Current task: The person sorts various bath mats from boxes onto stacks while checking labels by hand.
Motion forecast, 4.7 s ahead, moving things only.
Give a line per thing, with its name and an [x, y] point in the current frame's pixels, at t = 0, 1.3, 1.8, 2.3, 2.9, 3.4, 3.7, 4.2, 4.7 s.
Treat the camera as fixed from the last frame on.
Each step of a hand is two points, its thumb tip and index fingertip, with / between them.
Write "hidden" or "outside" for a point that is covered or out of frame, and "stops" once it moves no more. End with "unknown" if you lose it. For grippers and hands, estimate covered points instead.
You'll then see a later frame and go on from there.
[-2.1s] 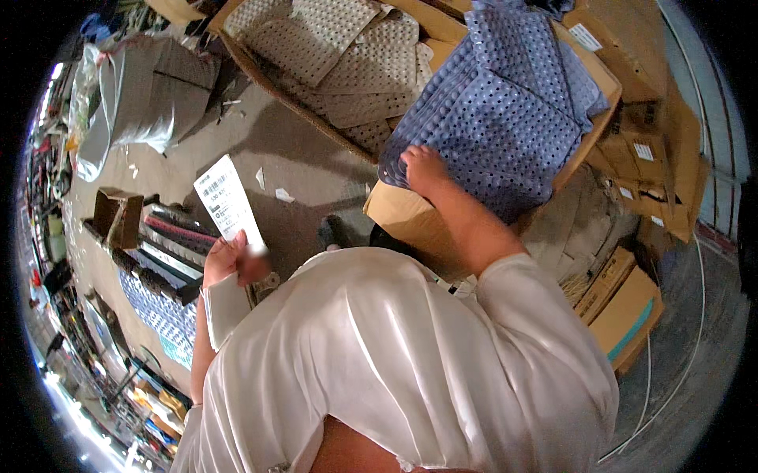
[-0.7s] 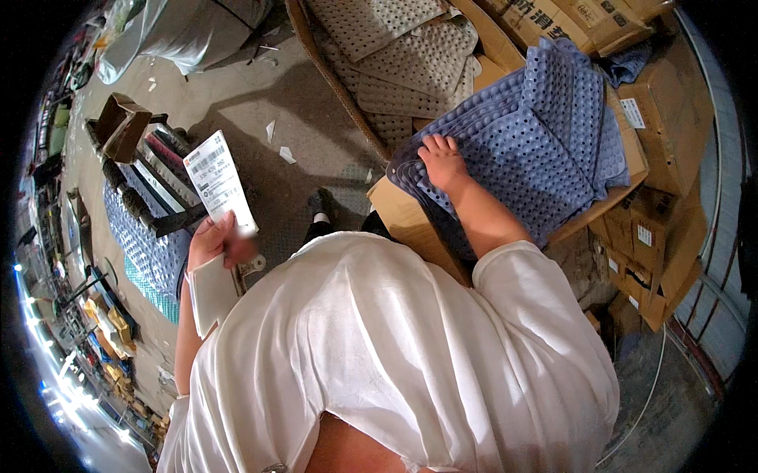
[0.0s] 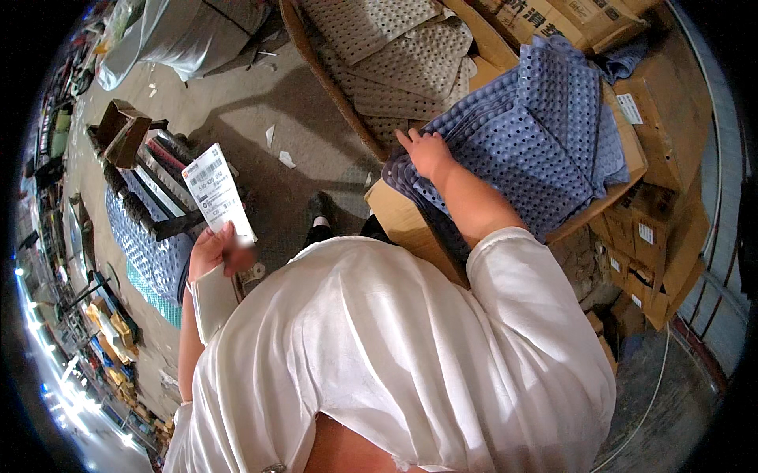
blue perforated bath mats: [486, 154] [484, 156] [484, 150] [507, 165] [580, 207] [614, 469] outside [172, 436] [169, 418]
clipped stack of shipping labels: [213, 302] [218, 305] [220, 311] [219, 305] [223, 302] [235, 342] [178, 406] [222, 439] [210, 449]
loose white shipping label: [218, 195] [220, 199] [220, 208] [216, 201] [212, 195] [184, 272] [133, 411] [177, 429] [183, 439]
left hand: [224, 223]/[240, 219] [226, 228]/[234, 227] [224, 231]/[237, 234] [223, 229]/[234, 234] [225, 222]/[239, 228] [186, 295]/[190, 274] [134, 401]/[127, 400] [190, 435]/[186, 432] [189, 450]/[188, 449]
right hand: [419, 151]/[400, 130] [427, 163]/[418, 153] [429, 163]/[425, 162] [450, 176]/[447, 176] [682, 144]/[687, 120] unknown

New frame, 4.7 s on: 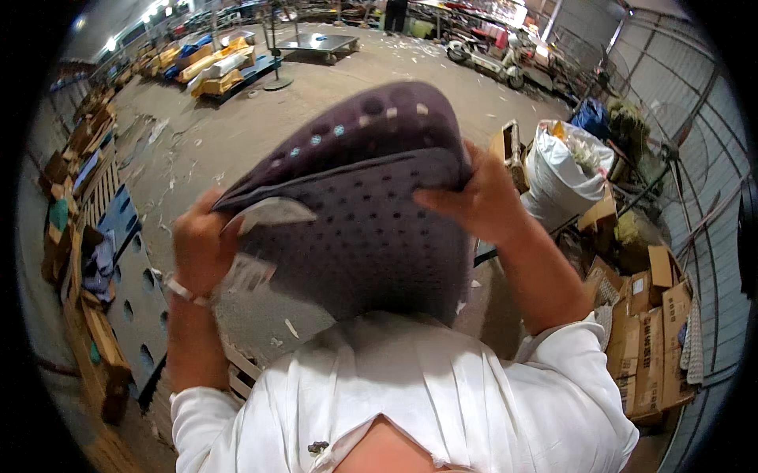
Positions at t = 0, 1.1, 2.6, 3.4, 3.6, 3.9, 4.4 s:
blue perforated bath mats: [367, 219] [298, 131] [333, 167] [328, 163] [330, 177] [326, 153] [326, 153]
clipped stack of shipping labels: [249, 274] [239, 93] [262, 185] [273, 203] [285, 194] [279, 176] [286, 99]
loose white shipping label: [275, 213] [266, 79] [302, 182] hidden hidden hidden hidden
left hand: [239, 214]/[234, 207] [259, 69]/[243, 75] [289, 183]/[288, 184] [284, 192]/[283, 194] [293, 180]/[293, 182] [284, 159]/[283, 165] [273, 99]/[286, 103]
right hand: [424, 190]/[423, 163] [352, 88]/[348, 75] [347, 191]/[344, 201] [308, 160]/[308, 165] [299, 205]/[296, 211] [286, 177]/[289, 187] [287, 99]/[289, 103]

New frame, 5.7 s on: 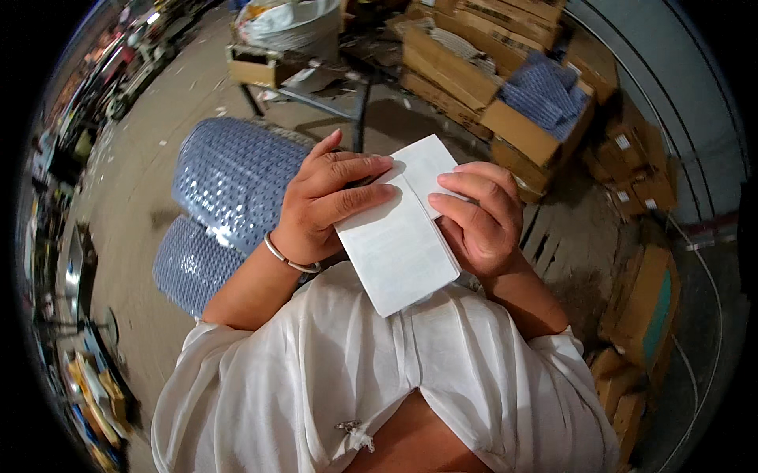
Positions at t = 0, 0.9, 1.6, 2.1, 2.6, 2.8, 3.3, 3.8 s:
clipped stack of shipping labels: [400, 231] [450, 89] [521, 100] [493, 63] [455, 28] [422, 23] [440, 7] [451, 0]
loose white shipping labels: hidden [489, 50] [528, 85] [504, 50] outside outside outside outside
left hand: [374, 211]/[388, 186] [464, 83]/[476, 63] [512, 93]/[510, 93] [486, 62]/[494, 62] [447, 25]/[449, 26] [413, 17]/[415, 11] outside outside
right hand: [444, 207]/[440, 196] [490, 107]/[493, 97] [534, 89]/[535, 90] [508, 48]/[506, 51] outside outside outside outside

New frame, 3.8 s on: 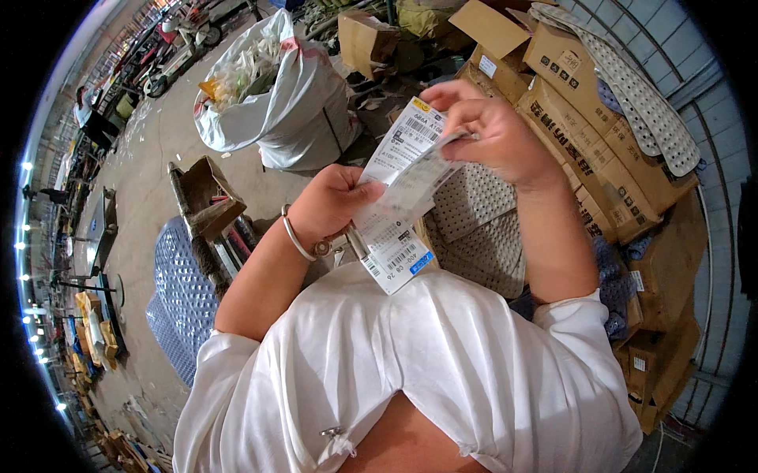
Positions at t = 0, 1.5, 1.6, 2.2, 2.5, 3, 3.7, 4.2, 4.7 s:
beige perforated bath mats: [474, 199] [474, 199] [474, 187] [453, 181] [475, 209] [470, 217] [462, 241] [469, 218] [498, 195]
clipped stack of shipping labels: [393, 257] [340, 255] [340, 256] [335, 264] [342, 255] [351, 258] [351, 261] [358, 262] [310, 335]
loose white shipping labels: [405, 166] [325, 205] [325, 205] [320, 214] [329, 208] [340, 211] [340, 214] [339, 217] [268, 300]
left hand: [379, 189]/[390, 194] [324, 223]/[336, 233] [323, 225]/[335, 236] [318, 237]/[329, 245] [327, 229]/[339, 235] [337, 229]/[345, 238] [338, 232]/[344, 239] [339, 235]/[349, 243] [275, 327]/[286, 325]
right hand: [439, 150]/[452, 143] [458, 227]/[467, 216] [457, 224]/[466, 212] [476, 157]/[473, 159] [484, 232]/[486, 232] [494, 238]/[494, 236] [477, 282]/[474, 265] [487, 262]/[485, 259] [524, 171]/[529, 167]

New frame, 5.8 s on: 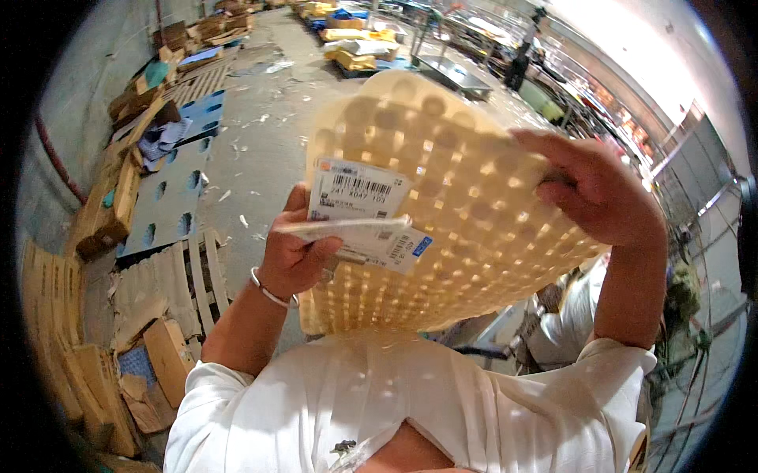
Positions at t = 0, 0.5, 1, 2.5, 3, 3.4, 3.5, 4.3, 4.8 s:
beige perforated bath mats: [444, 213] [412, 186] [423, 172] [365, 161] [469, 131] [408, 197] [404, 202] [407, 199] [416, 182]
clipped stack of shipping labels: [367, 225] [334, 157] [338, 113] [332, 80] [417, 74] [381, 114] [376, 120] [331, 180] [343, 167]
loose white shipping labels: [343, 229] [296, 183] [307, 119] [332, 60] [413, 70] [364, 174] [359, 187] [361, 176] [363, 169]
left hand: [338, 236]/[342, 230] [315, 178]/[311, 173] [313, 117]/[318, 119] [325, 65]/[326, 71] [407, 58]/[408, 64] [353, 172]/[352, 171] [348, 181]/[347, 179] [332, 175]/[329, 174] [351, 165]/[351, 165]
right hand: [542, 187]/[514, 139] [467, 116]/[438, 100] [420, 63]/[384, 61] [390, 100]/[395, 102] [459, 88]/[464, 91] [392, 207]/[397, 204] [384, 216]/[392, 218] [386, 177]/[386, 183] [341, 197]/[338, 203]

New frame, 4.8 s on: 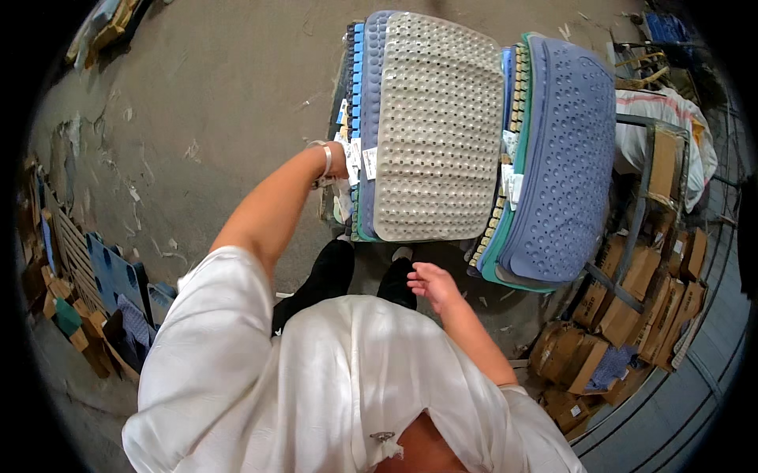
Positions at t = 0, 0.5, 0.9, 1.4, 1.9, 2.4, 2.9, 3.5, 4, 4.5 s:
clipped stack of shipping labels: [342, 195] [516, 327] [555, 442] outside outside [557, 466] [559, 449] [567, 433] [600, 431] [628, 410]
left hand: [347, 176]/[347, 175] [473, 367]/[537, 242] [510, 451]/[575, 417] outside outside/[584, 471] [596, 447]/[573, 456] [593, 439]/[574, 444] [566, 428]/[573, 428] [591, 433]/[600, 425] [619, 414]/[642, 397]
right hand: [420, 265]/[415, 263] [539, 341]/[534, 323] [563, 450]/[577, 444] outside outside outside [542, 451]/[550, 454] [557, 441]/[564, 444] [591, 439]/[602, 440] [617, 416]/[631, 416]

